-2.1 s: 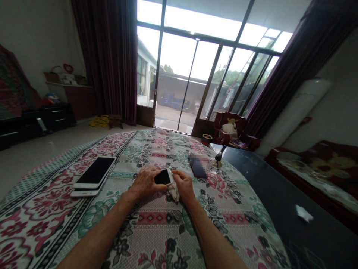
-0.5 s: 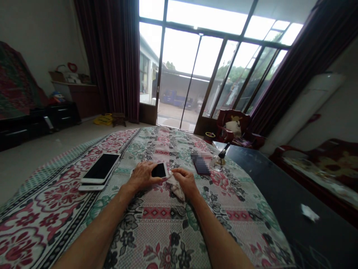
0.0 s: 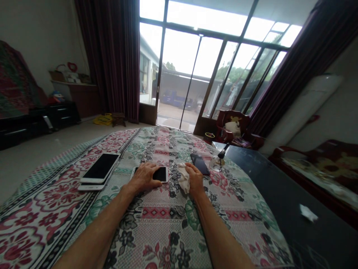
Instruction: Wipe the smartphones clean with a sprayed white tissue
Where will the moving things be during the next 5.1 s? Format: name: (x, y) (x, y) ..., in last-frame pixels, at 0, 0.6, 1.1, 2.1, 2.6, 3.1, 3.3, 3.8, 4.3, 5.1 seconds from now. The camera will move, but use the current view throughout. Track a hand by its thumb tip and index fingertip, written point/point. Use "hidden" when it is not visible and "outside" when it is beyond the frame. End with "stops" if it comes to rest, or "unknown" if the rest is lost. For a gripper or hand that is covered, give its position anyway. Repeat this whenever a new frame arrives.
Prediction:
white smartphone: (152, 174) (153, 173) (155, 174) (163, 184) (163, 184) (163, 181) (164, 182) (164, 180) (161, 175) (177, 166)
white tissue: (183, 180) (178, 181) (177, 187) (154, 166) (154, 168) (182, 199) (183, 223) stops
left hand: (161, 183)/(162, 169) (132, 169)/(134, 170) (140, 169)/(145, 170) (149, 170)/(151, 172) (149, 169)/(150, 172) (149, 170)/(150, 173) (149, 170)/(150, 173) (153, 176)/(157, 174) (154, 175)/(157, 174) (175, 168)/(171, 170)
right hand: (185, 165)/(182, 163) (178, 168)/(177, 166) (175, 177)/(171, 176) (159, 167)/(155, 169) (161, 170)/(155, 171) (176, 179)/(170, 182) (179, 180)/(174, 179) (173, 197)/(169, 179) (166, 191)/(167, 176) (191, 172)/(190, 168)

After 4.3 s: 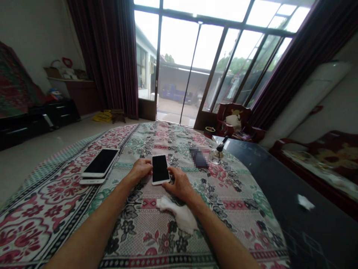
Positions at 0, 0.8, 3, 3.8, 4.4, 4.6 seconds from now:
white smartphone: (160, 169) (175, 160) (199, 157) stops
left hand: (153, 168)/(156, 168) (173, 162)/(169, 163) unknown
right hand: (165, 184)/(166, 170) (190, 165)/(189, 161) (208, 170)/(206, 161) (126, 171)/(119, 158) (105, 184)/(103, 169) (108, 181)/(108, 166)

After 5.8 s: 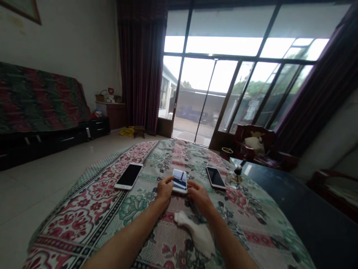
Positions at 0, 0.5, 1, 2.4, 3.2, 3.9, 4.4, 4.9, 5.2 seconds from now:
white tissue: (196, 232) (196, 232) (196, 232) (196, 232) (183, 198) (183, 180) (181, 173) (180, 182) (179, 170)
left hand: (173, 183)/(174, 176) (173, 184)/(177, 179) (175, 185)/(179, 180) (178, 191)/(179, 179) (179, 191)/(180, 181) stops
right hand: (188, 190)/(184, 183) (191, 191)/(188, 186) (193, 191)/(189, 186) (196, 192)/(189, 188) (187, 196)/(181, 196) (186, 182)/(181, 181) (185, 174)/(181, 175) (184, 185)/(179, 184) (182, 170)/(179, 172)

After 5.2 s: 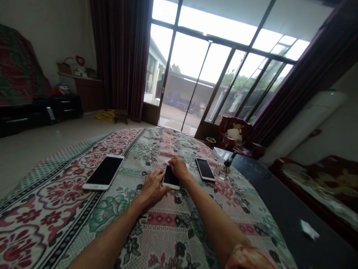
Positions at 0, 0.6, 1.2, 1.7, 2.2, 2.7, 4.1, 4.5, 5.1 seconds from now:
white tissue: (168, 163) (168, 179) (167, 164) (167, 169) (168, 172) (174, 158) (171, 165) (169, 162) (167, 179)
right hand: (171, 163)/(167, 165) (171, 183)/(166, 182) (170, 164)/(166, 165) (171, 172)/(166, 173) (172, 174)/(167, 174) (175, 161)/(171, 162) (175, 167)/(170, 168) (172, 164)/(168, 165) (170, 184)/(166, 184)

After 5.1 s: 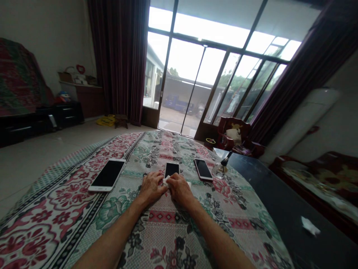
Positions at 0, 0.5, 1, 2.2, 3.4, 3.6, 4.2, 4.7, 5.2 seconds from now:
white tissue: (167, 180) (168, 163) (168, 174) (174, 181) (173, 187) (167, 185) (168, 185) (167, 184) (172, 177)
right hand: (169, 184)/(166, 184) (171, 164)/(167, 165) (172, 176)/(167, 177) (178, 184)/(172, 185) (178, 187)/(171, 191) (173, 188)/(169, 194) (174, 186)/(168, 190) (172, 186)/(167, 188) (177, 180)/(171, 180)

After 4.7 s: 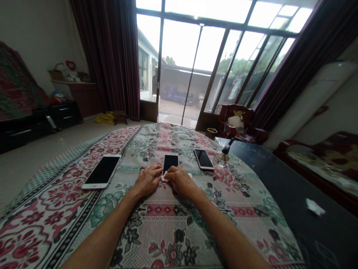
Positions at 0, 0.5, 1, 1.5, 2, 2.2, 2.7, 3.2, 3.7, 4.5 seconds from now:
white tissue: (165, 177) (170, 170) (171, 166) (169, 167) (171, 164) (163, 165) (166, 162) (167, 160) (172, 155) (180, 162)
left hand: (159, 177)/(165, 171) (159, 176)/(165, 171) (159, 176)/(165, 171) (163, 178)/(165, 176) (165, 180)/(164, 178) (165, 179)/(163, 181) (164, 179)/(164, 180) stops
right hand: (170, 178)/(165, 181) (175, 173)/(169, 172) (176, 172)/(170, 168) (173, 172)/(168, 170) (173, 169)/(169, 168) (167, 171)/(163, 171) (170, 167)/(165, 166) (170, 165)/(166, 165) (174, 159)/(170, 159) (166, 161)/(162, 160)

